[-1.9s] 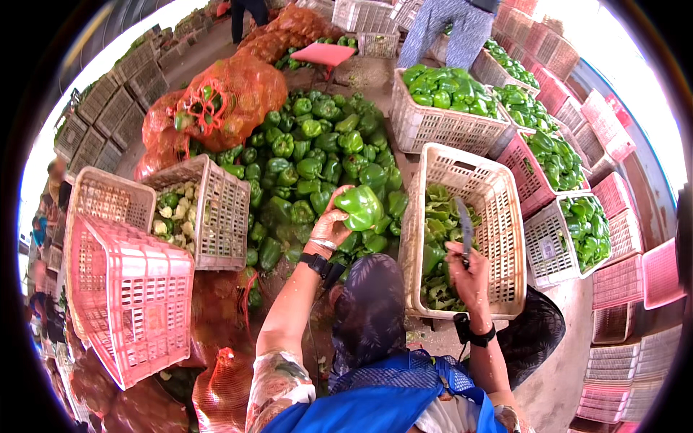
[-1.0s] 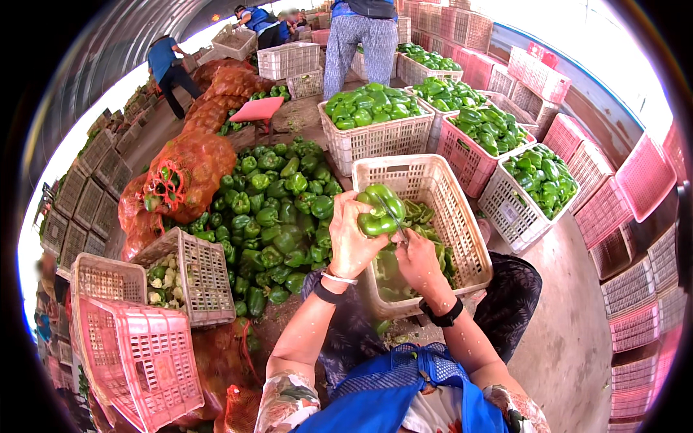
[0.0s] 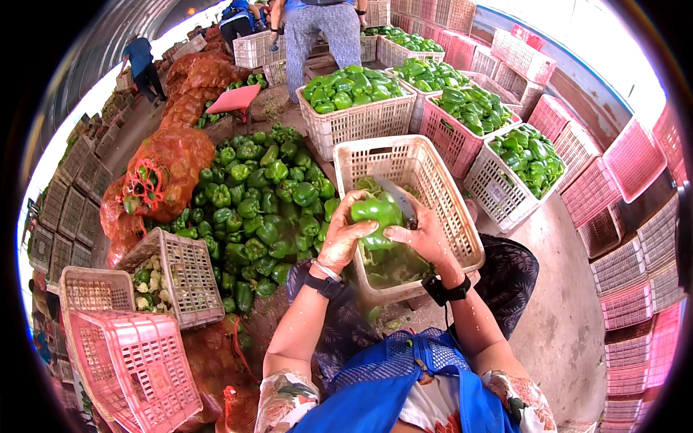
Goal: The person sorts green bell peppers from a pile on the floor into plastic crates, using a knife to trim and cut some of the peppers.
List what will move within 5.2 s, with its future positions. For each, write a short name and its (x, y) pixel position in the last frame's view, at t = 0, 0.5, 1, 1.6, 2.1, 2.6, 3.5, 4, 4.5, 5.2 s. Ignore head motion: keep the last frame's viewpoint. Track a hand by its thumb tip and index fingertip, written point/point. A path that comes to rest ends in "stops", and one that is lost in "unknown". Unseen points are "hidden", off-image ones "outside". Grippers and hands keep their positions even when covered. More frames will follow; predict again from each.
curved knife with dark handle: (400, 202) (427, 189) (453, 177) (384, 201) (421, 195) (451, 180) (192, 185) (420, 186) (432, 211) (392, 211)
green bell pepper: (376, 221) (388, 226) (324, 204) (370, 234) (385, 224) (387, 218) hidden hidden hidden hidden
green bell pepper: hidden hidden hidden hidden hidden hidden hidden (299, 283) (299, 283) (276, 220)
left hand: (376, 224)/(370, 197) (363, 231)/(372, 202) (303, 203)/(323, 185) (371, 234)/(377, 208) (378, 226)/(384, 203) (380, 218)/(384, 200) (263, 257)/(256, 248) (294, 301)/(293, 299) (326, 295)/(329, 280) (264, 220)/(284, 209)
right hand: (389, 231)/(394, 190) (426, 217)/(403, 205) (426, 198)/(443, 168) (378, 236)/(380, 216) (397, 216)/(398, 203) (425, 199)/(428, 190) (204, 215)/(202, 200) (412, 209)/(408, 197) (421, 229)/(420, 224) (354, 245)/(341, 225)

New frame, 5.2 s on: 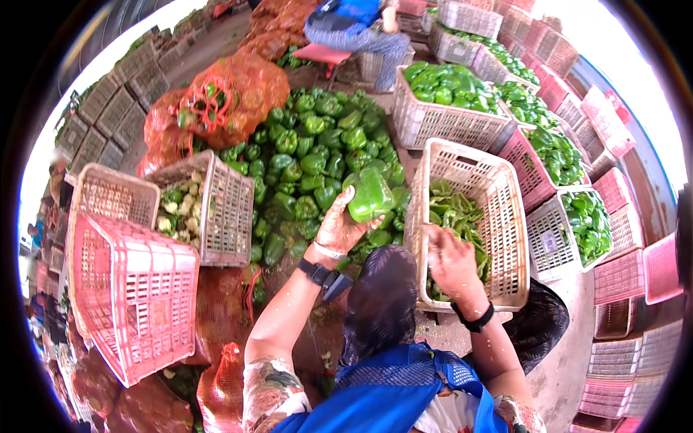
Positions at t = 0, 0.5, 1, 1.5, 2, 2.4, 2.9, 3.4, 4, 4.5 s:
curved knife with dark handle: (474, 229) (446, 218) (461, 228) (469, 226) (477, 223) (482, 225) (478, 227) (495, 231) (518, 233) (511, 229)
green bell pepper: (368, 195) (455, 214) (472, 230) (476, 227) (463, 241) (461, 253) (457, 245) (475, 249) (488, 246) (483, 244)
left hand: (348, 188)/(370, 185) (432, 203)/(442, 199) (455, 225)/(464, 218) (448, 210)/(466, 208) (455, 222)/(464, 231) (461, 229)/(468, 231) (457, 223)/(449, 216) (478, 249)/(479, 244) (471, 234)/(470, 231) (476, 237)/(475, 236)
right hand: (432, 250)/(429, 226) (457, 246)/(464, 230) (463, 242)/(469, 229) (496, 247)/(496, 250) (464, 257)/(466, 235) (461, 259)/(461, 257) (465, 247)/(468, 247) (472, 256)/(472, 253) (491, 243)/(489, 236) (495, 239)/(490, 240)

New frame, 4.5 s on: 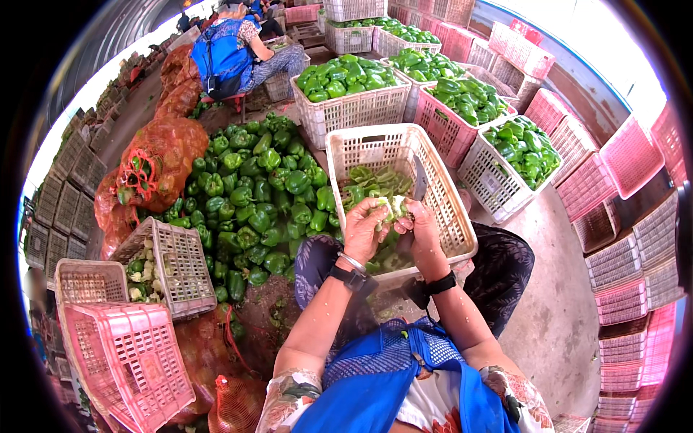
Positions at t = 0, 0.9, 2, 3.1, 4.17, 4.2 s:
curved knife with dark handle: (419, 184) (257, 162) (415, 193) (367, 211) hidden hidden
green bell pepper: hidden hidden (301, 272) (342, 198) (363, 209) (363, 209)
left hand: (385, 206)/(385, 205) (272, 296)/(271, 296) (302, 266)/(292, 261) (351, 216)/(328, 193) (350, 214)/(357, 208) (350, 214)/(357, 207)
right hand: (406, 200)/(403, 203) (264, 199)/(256, 187) (407, 218)/(401, 209) (371, 224)/(375, 215) (388, 211)/(384, 197) (389, 210)/(385, 196)

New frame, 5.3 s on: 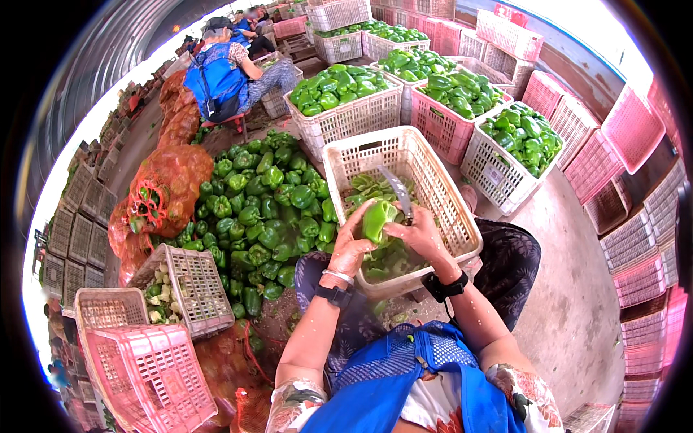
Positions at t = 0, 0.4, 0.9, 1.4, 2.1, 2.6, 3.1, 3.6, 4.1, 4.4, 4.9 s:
curved knife with dark handle: (398, 193) (395, 206) (444, 187) (436, 178) (409, 189) (401, 197) (412, 185) (405, 210) (412, 210) (400, 213) (332, 224)
green bell pepper: (379, 221) (378, 223) (372, 216) (358, 209) (387, 214) (368, 220) hidden hidden hidden hidden hidden
green bell pepper: hidden hidden hidden hidden hidden hidden hidden hidden hidden (300, 267) (306, 212)
left hand: (372, 246)/(371, 201) (387, 239)/(378, 206) (384, 230)/(367, 199) (366, 219)/(355, 191) (384, 224)/(378, 211) (362, 227)/(355, 216) (152, 288)/(156, 279) (303, 276)/(298, 272) (323, 290)/(309, 281) (299, 268)/(296, 268) (288, 216)/(306, 203)
right hand: (388, 224)/(393, 209) (378, 236)/(393, 211) (415, 196)/(418, 198) (418, 208)/(417, 189) (391, 217)/(390, 203) (397, 210)/(392, 206) (406, 209)/(403, 201) (411, 223)/(416, 219) (417, 225)/(421, 223) (402, 227)/(401, 224) (355, 242)/(342, 214)

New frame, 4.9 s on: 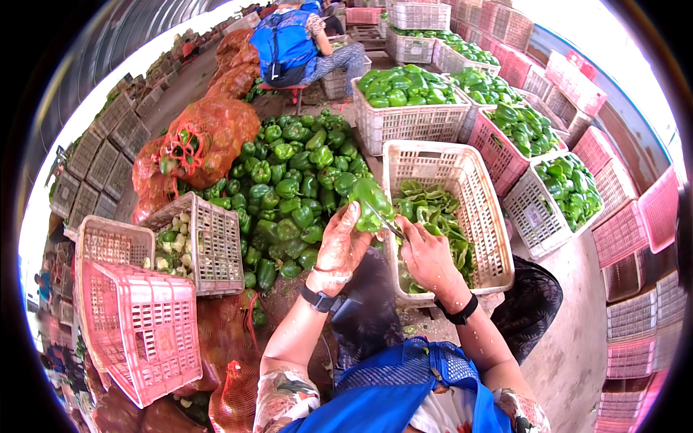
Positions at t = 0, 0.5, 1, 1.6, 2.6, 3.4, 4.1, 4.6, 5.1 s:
curved knife with dark handle: (388, 223) (414, 226) (425, 221) (441, 214) hidden (489, 215) (480, 232) (478, 231) (411, 226)
green bell pepper: (370, 205) (401, 219) (403, 224) (422, 246) (443, 238) hidden hidden hidden hidden
left hand: (351, 204)/(372, 195) (395, 221)/(403, 210) (389, 222)/(407, 209) (419, 231)/(423, 229) (449, 249)/(450, 226) (246, 245)/(239, 240) (323, 270)/(327, 257) (318, 282)/(319, 268) (323, 229)/(304, 207)
right hand: (405, 248)/(401, 216) (424, 243)/(425, 214) (471, 229)/(470, 226) (430, 258)/(425, 240) (447, 238)/(447, 235) (472, 227)/(479, 206) (466, 247)/(466, 234) (464, 250)/(463, 240) (413, 247)/(406, 229)

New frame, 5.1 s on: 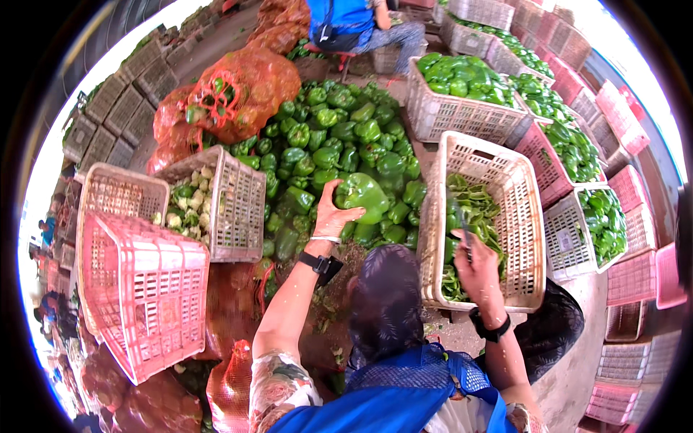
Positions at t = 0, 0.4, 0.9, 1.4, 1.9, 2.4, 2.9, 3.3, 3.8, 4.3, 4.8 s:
curved knife with dark handle: (465, 229) (461, 215) (482, 226) (517, 223) (539, 238) (537, 234) (473, 203) (505, 221) (495, 211) (534, 216) (587, 167)
large green bell pepper: (362, 198) (451, 194) (486, 216) (489, 230) (485, 239) (459, 210) (465, 240) (477, 252) (472, 246) (473, 222) hidden
left hand: (363, 212)/(344, 184) (452, 217)/(437, 169) (487, 234)/(478, 192) (484, 243)/(487, 200) (455, 229)/(474, 207) (437, 199)/(454, 180) (470, 227)/(478, 212) (485, 243)/(487, 228) (484, 230)/(481, 227) (478, 209)/(470, 199) (383, 192)/(380, 177)
right hand: (462, 253)/(459, 232) (465, 248)/(466, 226) (488, 255)/(489, 245) (499, 252)/(522, 207) (521, 246)/(511, 240) (519, 236)/(527, 231) (476, 242)/(488, 225) (488, 259)/(499, 230) (485, 239)/(487, 234) (515, 219)/(512, 222) (577, 127)/(565, 115)

